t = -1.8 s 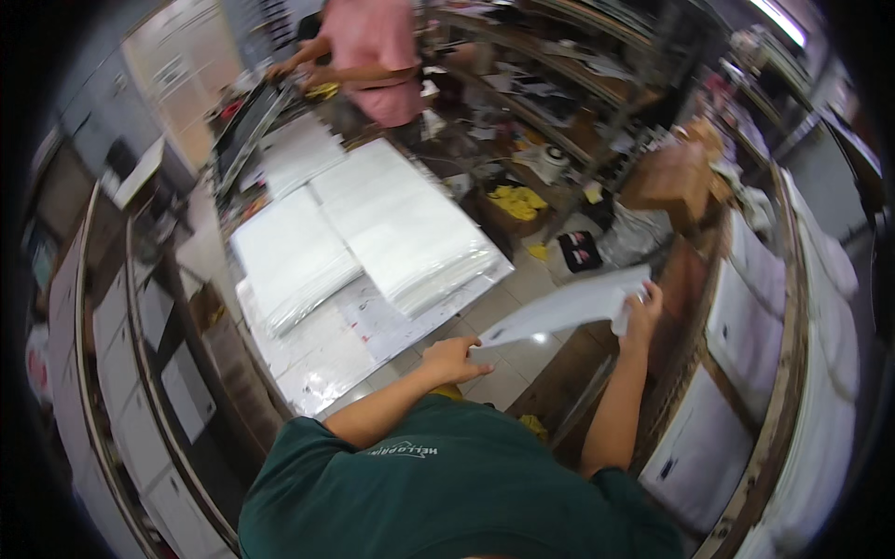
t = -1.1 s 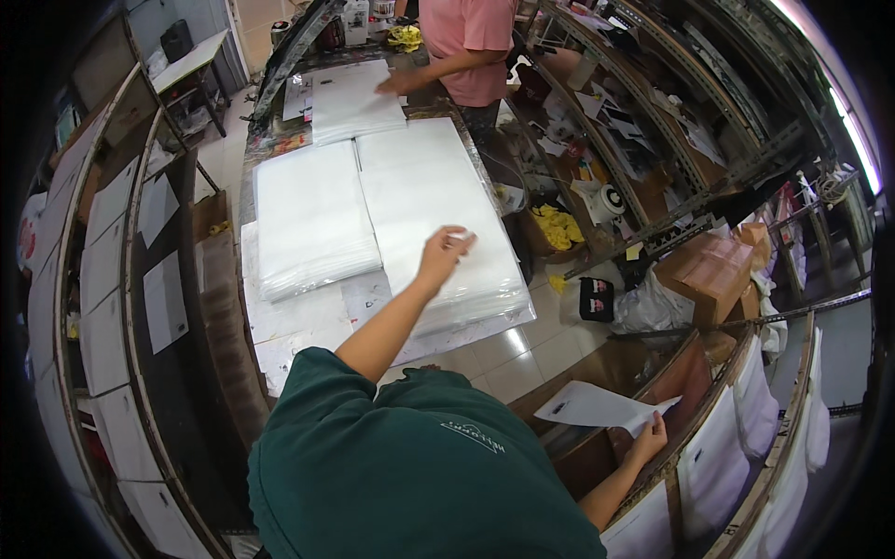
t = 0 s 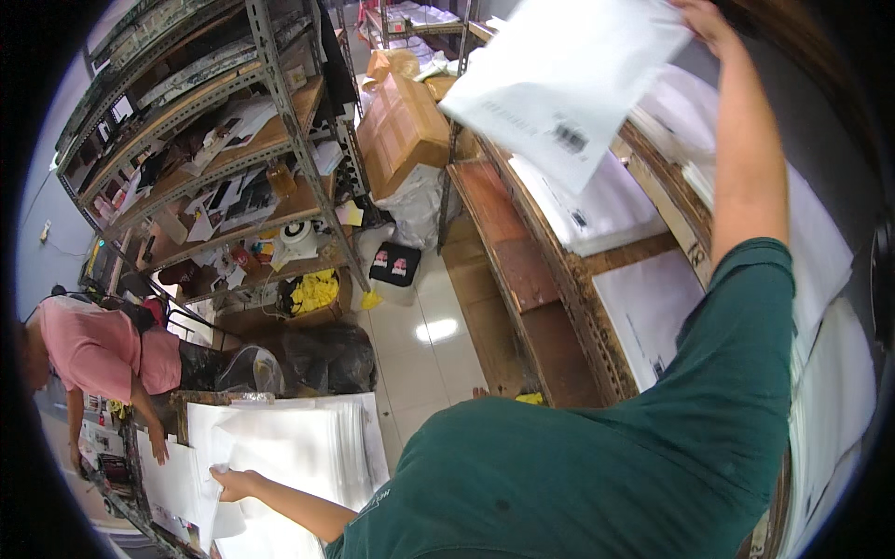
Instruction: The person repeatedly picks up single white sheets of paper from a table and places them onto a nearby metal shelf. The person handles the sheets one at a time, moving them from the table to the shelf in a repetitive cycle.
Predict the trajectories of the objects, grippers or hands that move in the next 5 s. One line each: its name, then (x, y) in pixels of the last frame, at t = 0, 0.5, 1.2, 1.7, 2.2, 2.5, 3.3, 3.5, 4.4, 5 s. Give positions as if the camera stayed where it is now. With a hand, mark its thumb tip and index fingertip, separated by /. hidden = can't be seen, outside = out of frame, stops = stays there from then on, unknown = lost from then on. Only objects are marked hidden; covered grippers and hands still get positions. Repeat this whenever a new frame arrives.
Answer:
white printed sheet: (571, 77) (672, 113) (633, 93) stops
white printed sheet: (217, 486) (223, 406) (310, 264) (328, 292) (379, 291) (382, 237) (408, 237) (380, 234) (341, 191) (529, 7)
white printed sheet: hidden hidden hidden hidden hidden hidden (150, 480) (150, 480) (216, 512) (205, 429)
left hand: (208, 472)/(203, 482) (207, 417)/(200, 416) (307, 309)/(306, 278) (341, 307)/(342, 283) (353, 372)/(314, 359) (364, 388)/(342, 378) (303, 351)/(290, 349) (285, 382)/(275, 382) (210, 511)/(223, 516) (209, 451)/(213, 466)
right hand: (674, 21)/(663, 4) (746, 111)/(741, 105) (649, 13)/(641, 7) (399, 226)/(381, 213) (401, 211)/(397, 209) (430, 206)/(418, 205) (425, 170)/(406, 159) (398, 170)/(381, 160) (378, 142)/(346, 121) outside

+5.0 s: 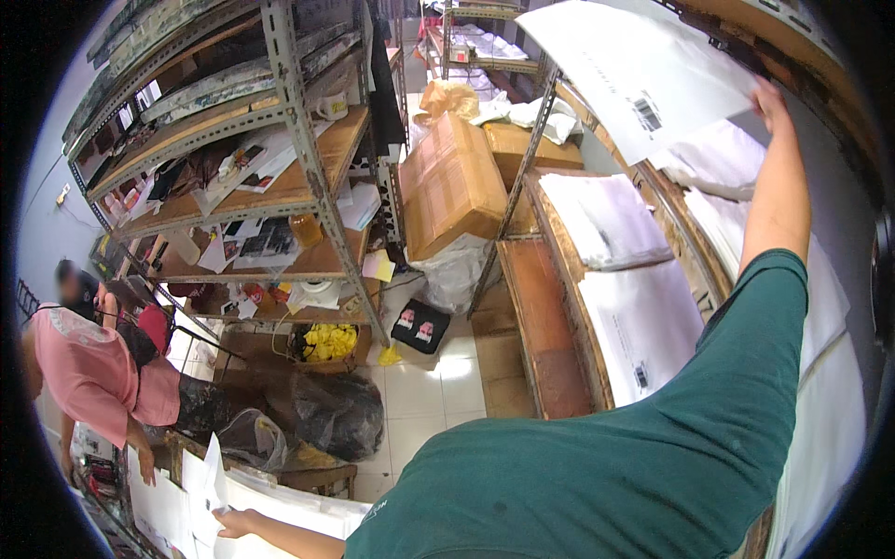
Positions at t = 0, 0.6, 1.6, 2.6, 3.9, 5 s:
white printed sheet: (643, 73) (709, 154) hidden hidden hidden (706, 151)
white printed sheet: (207, 492) (234, 429) (298, 427) (417, 398) (360, 402) (608, 226)
white printed sheet: hidden hidden hidden (158, 527) (158, 527) (229, 475)
left hand: (209, 508)/(211, 518) (202, 440)/(190, 442) (324, 387)/(326, 371) (297, 482)/(278, 473) (205, 542)/(221, 529) (208, 489)/(196, 497)
right hand: (753, 87)/(749, 76) (764, 147)/(766, 134) (413, 294)/(372, 261) (468, 327)/(459, 321) (416, 340)/(391, 328) (677, 243)/(686, 233)

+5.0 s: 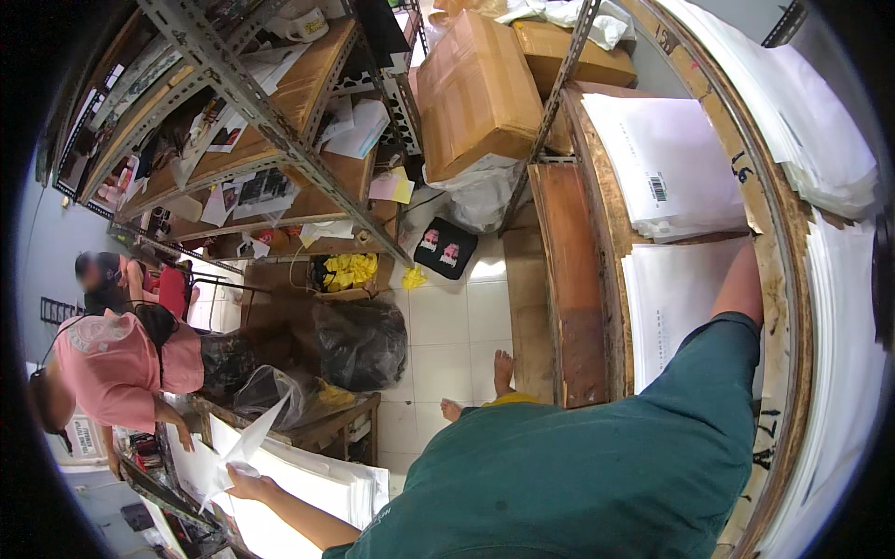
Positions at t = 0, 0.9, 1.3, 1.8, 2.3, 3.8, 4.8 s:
white printed sheet: (664, 161) (676, 177) stops
white printed sheet: (245, 447) (338, 421) (352, 440) (378, 372) (423, 358) (366, 377) (692, 291)
white printed sheet: hidden hidden hidden (198, 536) (198, 536) (198, 536) (245, 500)
left hand: (227, 465)/(219, 472) (336, 390)/(337, 370) (334, 423)/(338, 405) (328, 460)/(301, 444) (331, 463)/(310, 446) (246, 493)/(259, 476) (233, 489)/(232, 492)
right hand: (742, 202)/(753, 192) (476, 235)/(472, 226) (418, 323)/(412, 323) (440, 298)/(429, 299) (464, 279)/(451, 274) (426, 322)/(396, 296) (774, 338)/(780, 336)

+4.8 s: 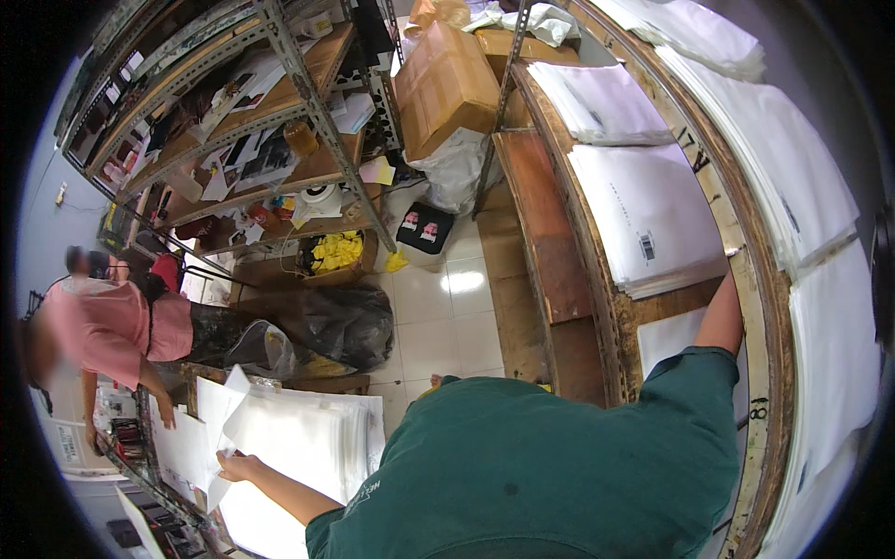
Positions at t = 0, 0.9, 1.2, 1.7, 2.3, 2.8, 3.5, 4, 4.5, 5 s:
white printed sheet: (646, 212) (666, 231) stops
white printed sheet: (227, 433) (448, 482) (413, 423) (471, 357) (468, 382) (489, 444) (499, 419) (462, 421) (475, 438) (682, 322)
white printed sheet: hidden hidden hidden hidden (187, 477) (187, 477) (187, 477) (187, 477) (225, 464) (244, 509)
left hand: (216, 451)/(214, 458) (360, 408)/(364, 391) (387, 419)/(393, 395) (368, 478)/(340, 462) (363, 527)/(355, 524) (364, 530)/(352, 527) (362, 527)/(351, 526) (286, 518)/(279, 511) (240, 496)/(243, 489) (250, 538)/(256, 538)
right hand: (735, 239)/(740, 239) (512, 253)/(508, 244) (492, 298)/(487, 294) (509, 278)/(500, 273) (522, 328)/(506, 317) (548, 392)/(539, 379) (544, 377)/(534, 354) (503, 374)/(487, 349) (562, 410)/(559, 373) (765, 375)/(775, 364)

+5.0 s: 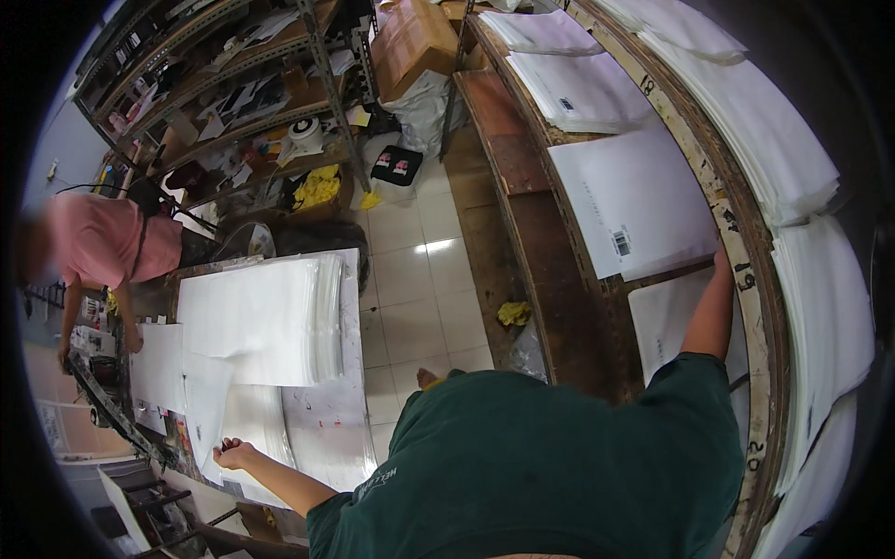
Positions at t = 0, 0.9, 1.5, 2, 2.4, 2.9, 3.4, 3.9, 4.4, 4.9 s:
white printed sheet: (632, 200) (624, 208) (649, 219) stops
white printed sheet: (207, 405) (293, 369) (443, 319) (458, 328) (440, 333) (450, 368) (461, 373) (461, 366) (437, 364) (469, 396)
white printed sheet: hidden hidden hidden (152, 388) (152, 388) (152, 388) (152, 388) (152, 388) (152, 388) (193, 383)
left hand: (211, 447)/(218, 446) (264, 419)/(271, 405) (409, 377)/(417, 360) (326, 456)/(332, 450) (339, 450)/(343, 448) (344, 456)/(347, 449) (339, 457)/(342, 453) (314, 456)/(315, 449) (203, 442)/(222, 418) (220, 393)/(210, 398)
right hand: (726, 234)/(733, 226) (677, 182)/(685, 171) (463, 291)/(457, 271) (482, 283)/(475, 260) (482, 293)/(473, 270) (488, 331)/(484, 305) (491, 347)/(489, 325) (504, 338)/(500, 312) (495, 331)/(486, 304) (525, 375)/(506, 351)

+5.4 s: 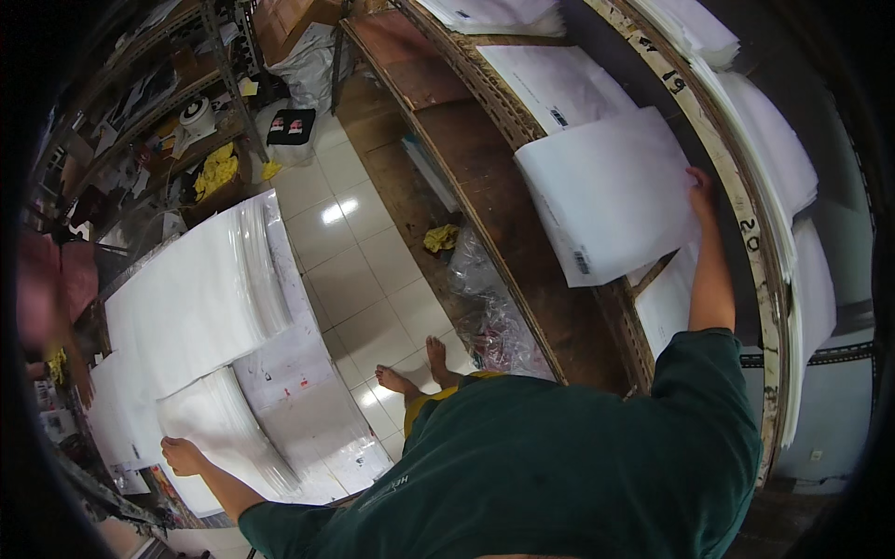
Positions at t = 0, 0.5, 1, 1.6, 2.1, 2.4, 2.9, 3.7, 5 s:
white printed sheet: (129, 419) (147, 453) (181, 517) (381, 473) (434, 292) (482, 313) (525, 338) (646, 303) (710, 382)
white printed sheet: hidden hidden hidden (113, 450) (113, 450) (113, 450) (144, 418) (337, 420) (569, 444)
left hand: (169, 440)/(169, 442) (151, 507)/(150, 507) unknown
right hand: (695, 191)/(688, 170) (679, 186)/(677, 170) (654, 149)/(651, 133) (521, 227)/(467, 197) (496, 258)/(482, 240) (525, 279)/(512, 256) (589, 323)/(576, 296) (708, 273)/(708, 262) (556, 427)/(551, 394)

